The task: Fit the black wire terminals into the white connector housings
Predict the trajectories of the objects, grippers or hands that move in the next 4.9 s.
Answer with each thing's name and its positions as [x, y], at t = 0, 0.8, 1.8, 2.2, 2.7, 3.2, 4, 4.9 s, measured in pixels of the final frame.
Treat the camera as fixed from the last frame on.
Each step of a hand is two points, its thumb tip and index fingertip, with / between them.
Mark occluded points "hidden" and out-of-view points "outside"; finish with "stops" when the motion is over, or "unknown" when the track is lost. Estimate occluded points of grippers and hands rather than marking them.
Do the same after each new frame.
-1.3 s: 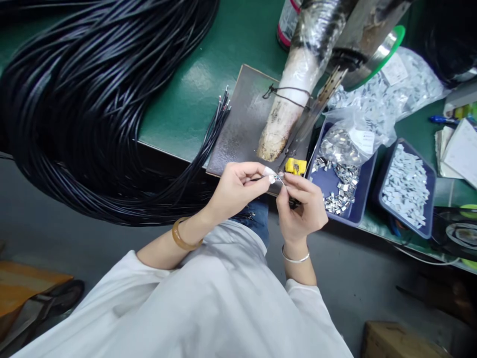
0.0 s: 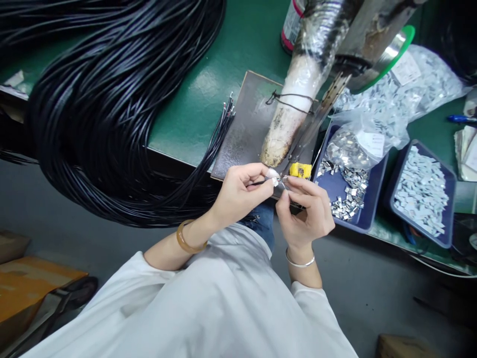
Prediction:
black cable: [257, 183] [257, 185] [256, 182] [259, 183] [255, 190] [251, 189] [253, 193] [254, 184]
left hand: [279, 184]/[276, 188] [284, 188]/[278, 189] [282, 184]/[276, 188] [280, 184]/[280, 187] [280, 192]/[277, 192] [276, 191]/[270, 202] [275, 192]/[280, 193] [272, 184]/[277, 187]

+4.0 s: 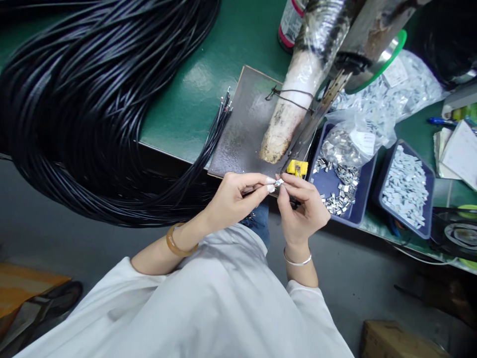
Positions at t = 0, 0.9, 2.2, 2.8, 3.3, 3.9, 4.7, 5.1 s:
black cable: [252, 190] [253, 181] [255, 188] [258, 183] [258, 182] [256, 182] [252, 188] [256, 181]
small metal connector: [279, 183] [278, 177] [281, 182] [284, 173] [284, 176] [283, 179] [278, 185] [283, 176]
left hand: [275, 188]/[279, 190] [271, 180]/[276, 183] [271, 190]/[276, 191] [274, 181]/[278, 182] [274, 183]/[280, 184] [272, 184]/[275, 186] [270, 188]/[270, 190] [272, 181]/[273, 182]
right hand: [280, 189]/[281, 188] [277, 187]/[280, 188] [282, 188]/[283, 188] [281, 181]/[283, 180] [281, 184]/[283, 183] [289, 185]/[290, 185] [281, 193]/[283, 196] [282, 185]/[284, 187]

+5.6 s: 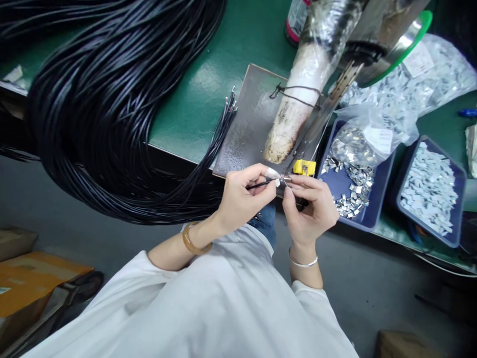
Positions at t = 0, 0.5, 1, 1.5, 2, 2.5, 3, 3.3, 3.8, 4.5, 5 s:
black cable: [259, 184] [258, 205] [254, 205] [252, 204] [250, 204] [264, 189] [261, 179] [260, 180] [261, 183] hidden hidden
small metal connector: [287, 181] [288, 206] hidden hidden hidden [291, 191] [287, 177] [288, 176] [287, 181] hidden hidden
black cable: hidden hidden hidden hidden hidden hidden hidden hidden hidden [209, 150] [198, 135]
left hand: [275, 184]/[277, 184] [265, 207]/[269, 202] [142, 160]/[141, 160] [236, 214]/[232, 220] [258, 205]/[260, 202] [282, 197]/[282, 195] [278, 181]/[280, 185] [278, 180]/[283, 180] [279, 182]/[280, 186] [217, 157]/[214, 146] [196, 161]/[198, 157]
right hand: [285, 189]/[288, 191] [309, 190]/[315, 193] [331, 187]/[332, 191] [331, 183]/[334, 188] [331, 181]/[332, 188] [304, 206]/[306, 213] [286, 186]/[287, 188] [286, 184]/[287, 185] [286, 189]/[288, 192] [354, 205]/[350, 210] [361, 188]/[364, 194]

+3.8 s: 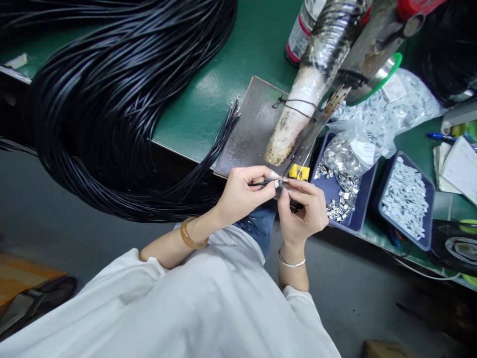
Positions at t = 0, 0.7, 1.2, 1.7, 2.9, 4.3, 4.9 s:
black cable: hidden [212, 150] [204, 134] [268, 221] [262, 195] [264, 202] [258, 188]
left hand: [277, 183]/[278, 187] [219, 157]/[217, 146] [200, 159]/[202, 155] [293, 237]/[290, 237] [279, 198]/[280, 199] [278, 204]/[276, 209] [281, 197]/[277, 197]
right hand: [282, 190]/[285, 193] [343, 204]/[340, 210] [348, 193]/[351, 199] [334, 188]/[337, 193] [284, 198]/[282, 196] [284, 202]/[283, 203] [288, 203]/[291, 203]

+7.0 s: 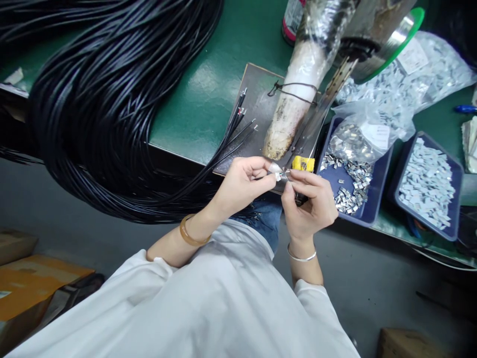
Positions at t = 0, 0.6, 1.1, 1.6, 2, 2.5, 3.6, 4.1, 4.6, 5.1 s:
black cable: [259, 175] [260, 178] [260, 178] [257, 178] [261, 189] [257, 193] [259, 188] [260, 180] stops
small metal connector: [286, 174] [285, 177] [286, 174] [284, 174] [286, 186] [285, 195] [288, 182] [287, 171] [289, 173] [289, 179]
left hand: [281, 178]/[280, 180] [284, 181]/[281, 182] [280, 178]/[282, 181] [278, 177]/[281, 177] [279, 189]/[277, 195] [280, 202]/[276, 202] [278, 188]/[281, 190] [277, 179]/[284, 177] [278, 182]/[285, 180] [282, 184]/[281, 185]
right hand: [286, 184]/[288, 186] [284, 187]/[287, 188] [286, 183]/[286, 184] [283, 184]/[285, 186] [289, 187]/[290, 187] [290, 194]/[293, 198] [296, 190]/[301, 189] [288, 178]/[288, 177] [286, 181]/[288, 181] [295, 186]/[297, 187]

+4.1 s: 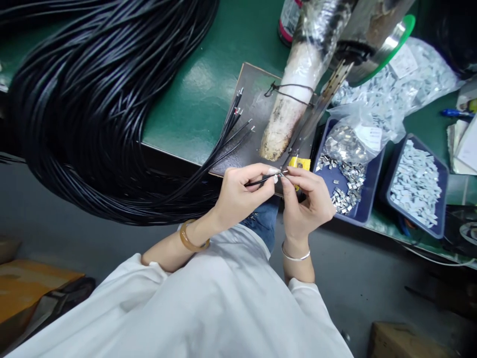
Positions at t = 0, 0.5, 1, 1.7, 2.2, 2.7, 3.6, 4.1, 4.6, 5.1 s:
black cable: [257, 181] [258, 183] [257, 185] [256, 180] [257, 181] [257, 214] hidden hidden hidden hidden
small metal connector: [283, 172] [285, 174] [285, 180] [284, 172] [284, 175] [276, 213] hidden hidden hidden hidden
black cable: hidden hidden hidden hidden hidden hidden [221, 141] [257, 201] [259, 192] [257, 194]
small metal connector: hidden hidden hidden hidden hidden hidden hidden [333, 200] [293, 188] [282, 186]
left hand: [274, 180]/[280, 178] [275, 182]/[282, 181] [279, 185]/[277, 186] [276, 180]/[279, 180] [275, 179]/[278, 180] [267, 216]/[270, 220] [218, 153]/[222, 148] [278, 207]/[272, 211] [288, 200]/[275, 200] [283, 198]/[278, 199]
right hand: [284, 179]/[285, 178] [282, 182]/[284, 182] [292, 187]/[293, 188] [284, 180]/[284, 182] [284, 181]/[285, 184] [353, 216]/[377, 214] [328, 186]/[335, 190] [337, 195]/[344, 207] [292, 194]/[295, 200] [282, 192]/[282, 191]

